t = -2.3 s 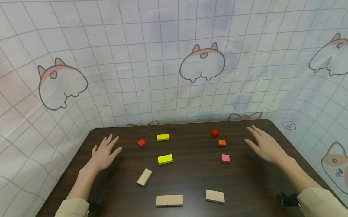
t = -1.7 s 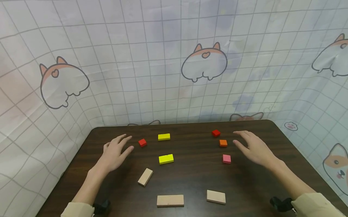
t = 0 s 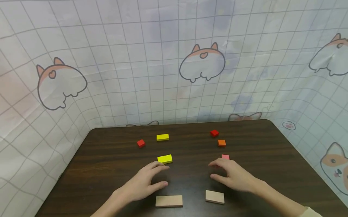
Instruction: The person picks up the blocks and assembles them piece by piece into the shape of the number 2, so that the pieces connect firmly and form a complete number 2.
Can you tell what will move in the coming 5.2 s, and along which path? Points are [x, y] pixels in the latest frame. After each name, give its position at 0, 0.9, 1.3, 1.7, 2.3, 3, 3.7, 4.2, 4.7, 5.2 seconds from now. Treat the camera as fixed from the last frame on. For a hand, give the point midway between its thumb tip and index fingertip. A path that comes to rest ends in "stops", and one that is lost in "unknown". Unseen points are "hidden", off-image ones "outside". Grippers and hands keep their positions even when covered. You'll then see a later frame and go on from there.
short natural wooden block: [215, 197] [215, 197] [215, 197] [215, 196] [209, 188] [199, 178] [192, 176] [193, 180] stops
left hand: [169, 173] [174, 195] [173, 197] [172, 199] stops
right hand: [208, 169] [206, 188] [207, 194] [208, 195] [202, 186] [193, 177] [187, 175] [188, 179] stops

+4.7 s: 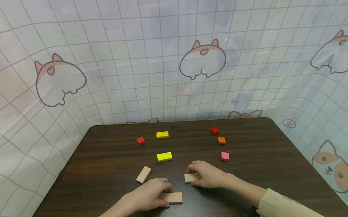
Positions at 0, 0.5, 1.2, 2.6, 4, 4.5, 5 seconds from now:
long natural wooden block: [169, 198] [169, 198] [170, 193] [173, 178] stops
left hand: [172, 197] [172, 196] [172, 191] [174, 176] stops

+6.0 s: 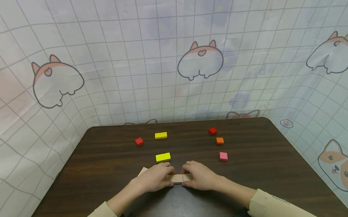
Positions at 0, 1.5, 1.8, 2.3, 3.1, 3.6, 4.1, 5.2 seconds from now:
short natural wooden block: [142, 173] [143, 175] [143, 174] [143, 174] [148, 170] [157, 165] [167, 163] [170, 167]
left hand: [174, 177] [146, 168] [146, 170] [147, 172] [152, 167] [160, 162] [169, 160] [172, 163]

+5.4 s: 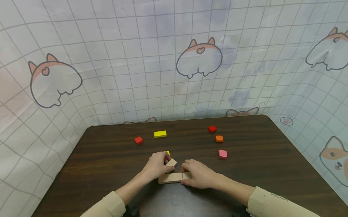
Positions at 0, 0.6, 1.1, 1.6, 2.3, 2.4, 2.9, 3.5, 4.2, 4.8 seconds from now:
yellow rectangular block: [168, 153] [168, 153] [168, 153] [168, 153] [168, 153] [168, 153] [168, 153] [168, 153] [168, 153] [160, 156]
left hand: [172, 162] [171, 163] [169, 165] [169, 165] [168, 166] [168, 167] stops
right hand: [181, 176] [181, 176] [180, 175] [179, 175] [179, 175] [179, 174] [180, 165] [175, 152] [167, 152] [166, 152]

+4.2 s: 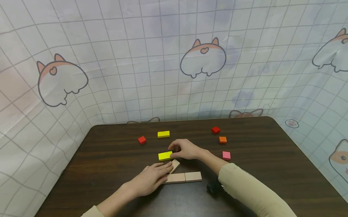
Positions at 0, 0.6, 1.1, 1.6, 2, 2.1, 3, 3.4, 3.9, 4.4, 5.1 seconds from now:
yellow rectangular block: [165, 156] [165, 154] [165, 154] [168, 153] [172, 151] [173, 151] [180, 151] [182, 156] stops
right hand: [170, 151] [169, 152] [169, 151] [171, 150] [175, 148] [176, 148] [183, 148] stops

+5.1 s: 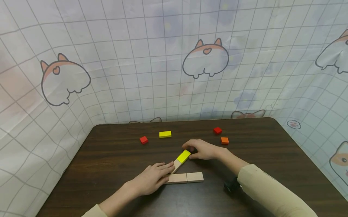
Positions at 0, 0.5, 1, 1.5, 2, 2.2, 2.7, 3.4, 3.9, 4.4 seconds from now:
small pink square block: [228, 156] [228, 156] [228, 156] [228, 156] [228, 156] [228, 156] [228, 156] [221, 150] [211, 146] [202, 144]
right hand: [185, 151] [193, 146] [206, 144] [218, 146] [224, 152] [224, 154] [225, 154] [217, 150] [209, 145] [200, 143]

